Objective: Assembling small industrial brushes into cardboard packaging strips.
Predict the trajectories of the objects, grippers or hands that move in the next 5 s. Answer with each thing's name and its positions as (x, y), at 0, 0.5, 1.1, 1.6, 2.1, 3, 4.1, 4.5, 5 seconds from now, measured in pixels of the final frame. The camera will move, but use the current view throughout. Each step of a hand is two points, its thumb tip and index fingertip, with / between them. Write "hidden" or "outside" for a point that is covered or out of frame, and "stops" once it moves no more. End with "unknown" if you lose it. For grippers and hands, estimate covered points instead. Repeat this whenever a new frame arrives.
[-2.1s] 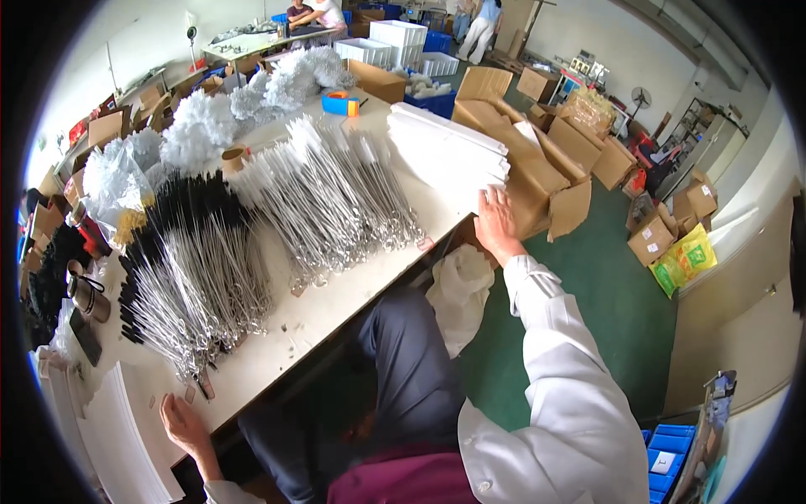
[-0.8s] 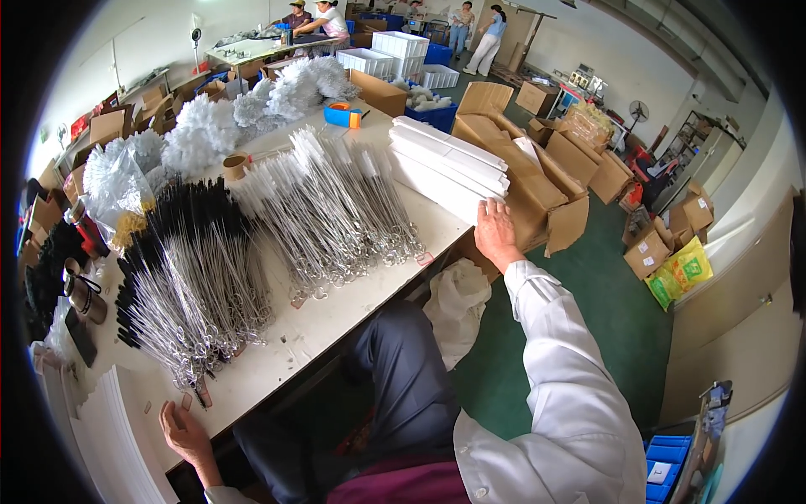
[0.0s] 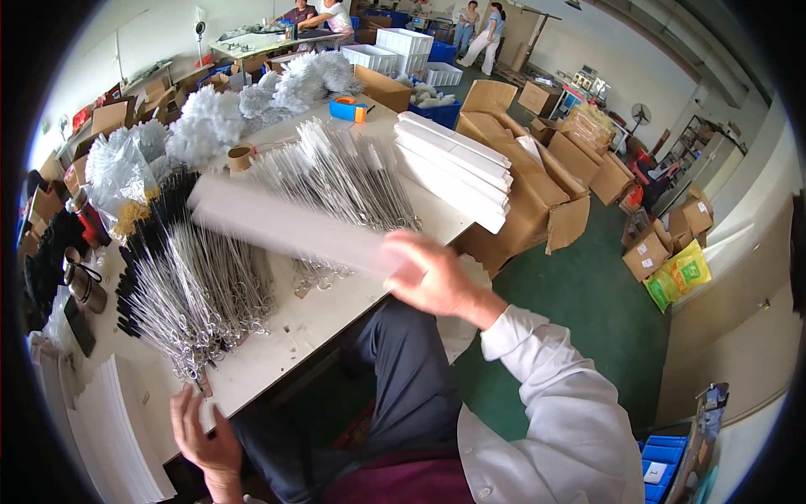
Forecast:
long white cardboard box: (300, 231) (246, 398) (237, 398) (241, 411) (238, 408) (247, 406) (265, 367) (275, 369) (279, 362)
left hand: (211, 409)/(196, 393) (296, 401)/(270, 356) (274, 394)/(250, 355) (281, 394)/(257, 362) (273, 395)/(255, 366) (282, 398)/(257, 365) (276, 376)/(249, 351) (280, 388)/(257, 361) (236, 419)/(222, 390)
right hand: (392, 281)/(391, 245) (326, 386)/(296, 361) (301, 369)/(296, 336) (298, 367)/(302, 350) (295, 356)/(300, 365) (302, 381)/(274, 349) (307, 348)/(282, 324) (292, 381)/(268, 356) (326, 344)/(311, 305)

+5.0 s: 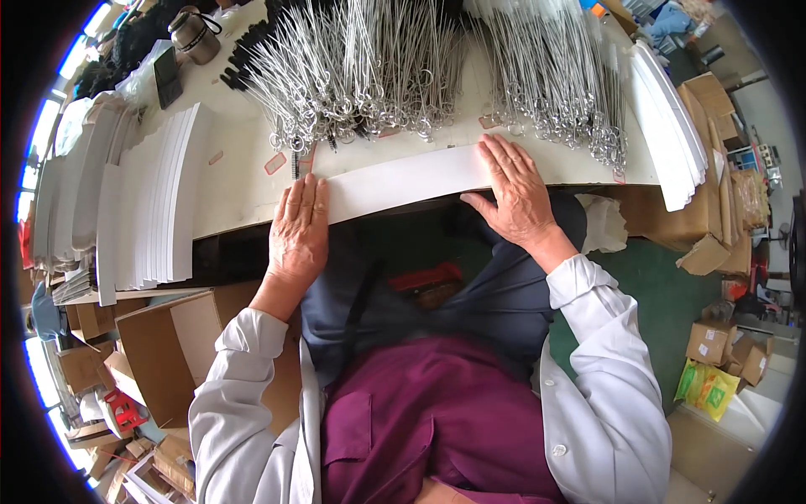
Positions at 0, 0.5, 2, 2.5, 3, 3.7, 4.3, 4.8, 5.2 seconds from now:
long white cardboard box: (403, 180) (390, 247) (408, 260) (401, 265) (403, 273) (404, 267) (399, 271) (374, 276) (263, 241)
left hand: (314, 219)/(319, 180) (367, 282)/(362, 222) (423, 281)/(407, 244) (421, 271)/(400, 236) (423, 277)/(399, 256) (421, 275)/(398, 248) (414, 279)/(399, 251) (393, 292)/(372, 251) (289, 215)/(261, 216)
right hand: (471, 191)/(484, 143) (436, 232)/(423, 203) (409, 259)/(415, 260) (412, 257)/(415, 242) (414, 255)/(417, 254) (416, 261)/(415, 248) (409, 275)/(408, 243) (424, 238)/(423, 211) (450, 195)/(450, 185)

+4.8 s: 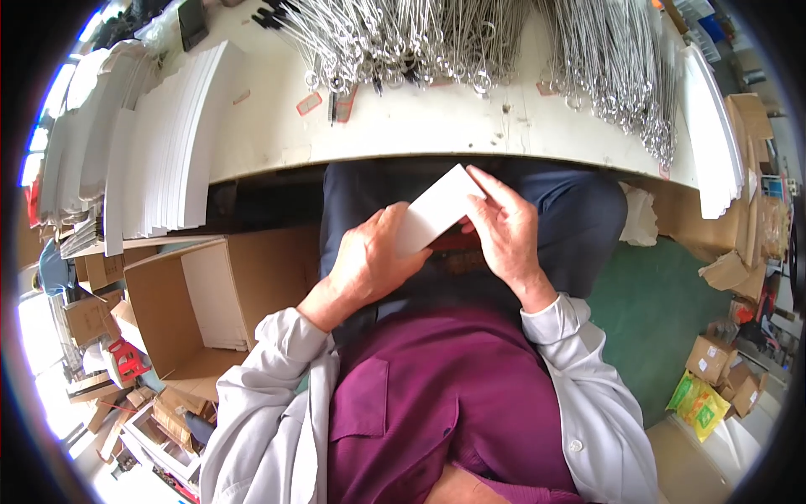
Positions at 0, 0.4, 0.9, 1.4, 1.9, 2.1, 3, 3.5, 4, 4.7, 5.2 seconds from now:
long white cardboard box: (409, 233) (290, 185) (257, 144) (254, 136) stops
bunch of black-bristled wire brushes: hidden hidden hidden hidden hidden hidden (265, 22) (182, 24) (513, 56) (599, 162) (628, 145)
left hand: (423, 253)/(406, 206) (319, 160)/(287, 159) (279, 95)/(247, 113) (342, 74)/(326, 75) (318, 57)/(319, 71) (336, 52)/(328, 75) (275, 31)/(288, 41) (175, 73)/(196, 98) (435, 153)/(434, 195) (508, 198)/(504, 227) (536, 165)/(524, 166)
right hand: (466, 198)/(466, 169) (499, 157)/(499, 146) (505, 147)/(501, 139) (500, 141)/(502, 136) (484, 147)/(484, 143) (481, 144)/(481, 140) (336, 77)/(338, 37) (331, 71)/(334, 38) (506, 58)/(465, 63) (626, 144)/(600, 128) (635, 129)/(616, 118)

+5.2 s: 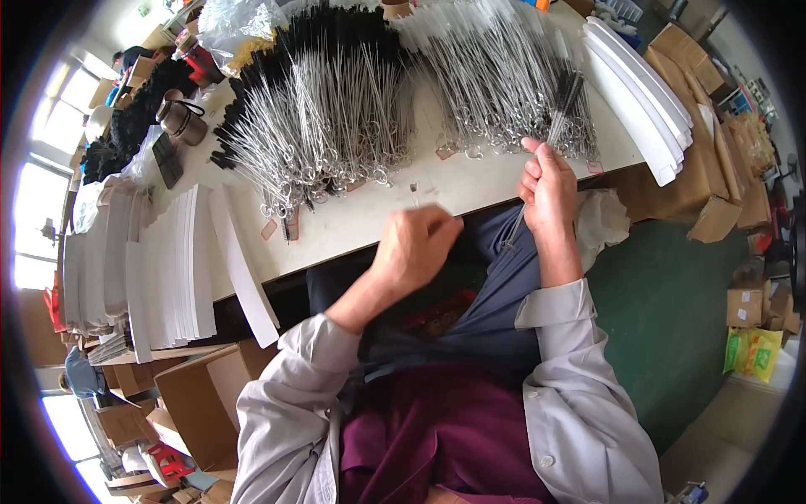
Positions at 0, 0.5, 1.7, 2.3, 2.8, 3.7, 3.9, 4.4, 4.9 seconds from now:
long white cardboard box: (238, 266) (238, 266) (238, 266) (238, 266) (238, 266) (238, 266) (238, 266) (241, 262) (211, 262)
bunch of black-bristled wire brushes: (544, 161) hidden (462, 126) (459, 124) (470, 98) (383, 222) (387, 231) (386, 249) (372, 282)
bunch of white-bristled wire brushes: hidden hidden (423, 63) (390, 34) (311, 179) (372, 228) (382, 233) (385, 252) (372, 285)
left hand: (455, 223)/(448, 228) (442, 154)/(431, 151) (427, 107)/(419, 105) outside (187, 7)/(191, 30) (280, 145)/(274, 152) (298, 198)/(298, 197) (268, 268)/(234, 269) (228, 272)/(237, 257)

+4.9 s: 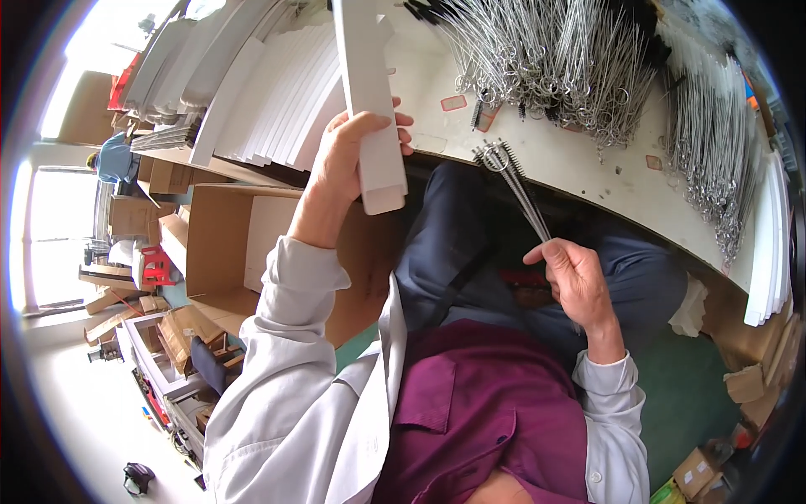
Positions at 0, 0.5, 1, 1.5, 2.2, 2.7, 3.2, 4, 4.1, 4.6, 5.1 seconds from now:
long white cardboard box: (368, 94) (371, 90) (417, 114) (404, 121) (466, 140) (460, 233) (473, 261) (471, 266) (472, 264) (501, 261) (521, 259)
bunch of black-bristled wire brushes: (536, 224) (503, 255) (505, 244) (503, 224) hidden hidden (564, 241) (563, 253) (558, 252) hidden hidden
bunch of white-bristled wire brushes: (534, 227) (500, 256) (503, 245) (509, 237) hidden hidden (552, 252) (559, 258) (554, 256) hidden hidden
left hand: (386, 115)/(398, 107) (400, 95)/(410, 76) (456, 130)/(470, 127) (427, 115)/(448, 119) (499, 151)/(520, 156) (502, 267)/(526, 213) (501, 269)/(508, 233) (495, 273)/(506, 236) (496, 273)/(506, 236) (508, 276)/(508, 235) (534, 284)/(538, 228)
right hand: (549, 243)/(531, 262) (516, 269)/(506, 301) (511, 244)/(505, 284) (542, 271)/(538, 272) (535, 200)/(529, 207) (531, 243)/(538, 241) (559, 243)/(563, 232) (579, 240)/(575, 230) (573, 240)/(568, 230) (539, 260)/(547, 234) (555, 269)/(542, 251)

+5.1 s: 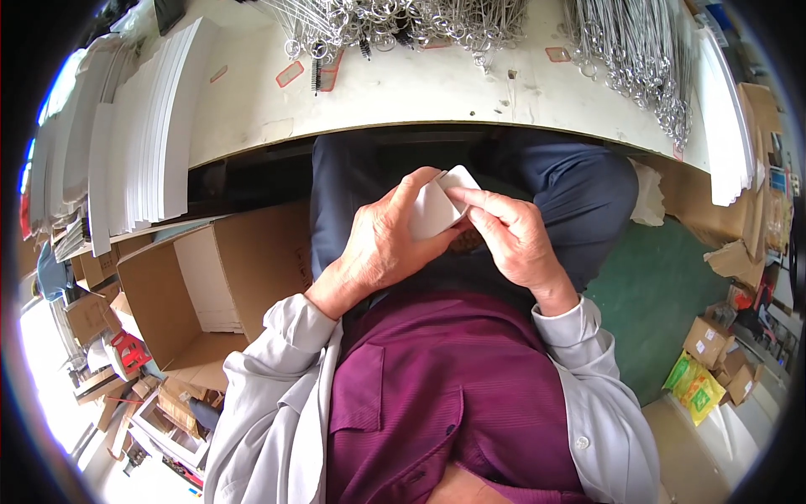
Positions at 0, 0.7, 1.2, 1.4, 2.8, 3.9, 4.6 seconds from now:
long white cardboard box: (426, 214) (428, 213) (430, 215) (434, 215) (428, 213) (324, 187) (132, 151)
left hand: (454, 233)/(436, 170) (447, 228)/(436, 179) (445, 226)/(430, 183) (447, 227)/(433, 185) (443, 223)/(427, 179) (344, 219)/(308, 177) (151, 153)/(121, 137)
right hand: (470, 211)/(449, 195) (451, 210)/(452, 194) (442, 201)/(447, 197) (451, 199)/(453, 199) (436, 216)/(440, 173) (451, 138)/(452, 115) (482, 95)/(480, 88)

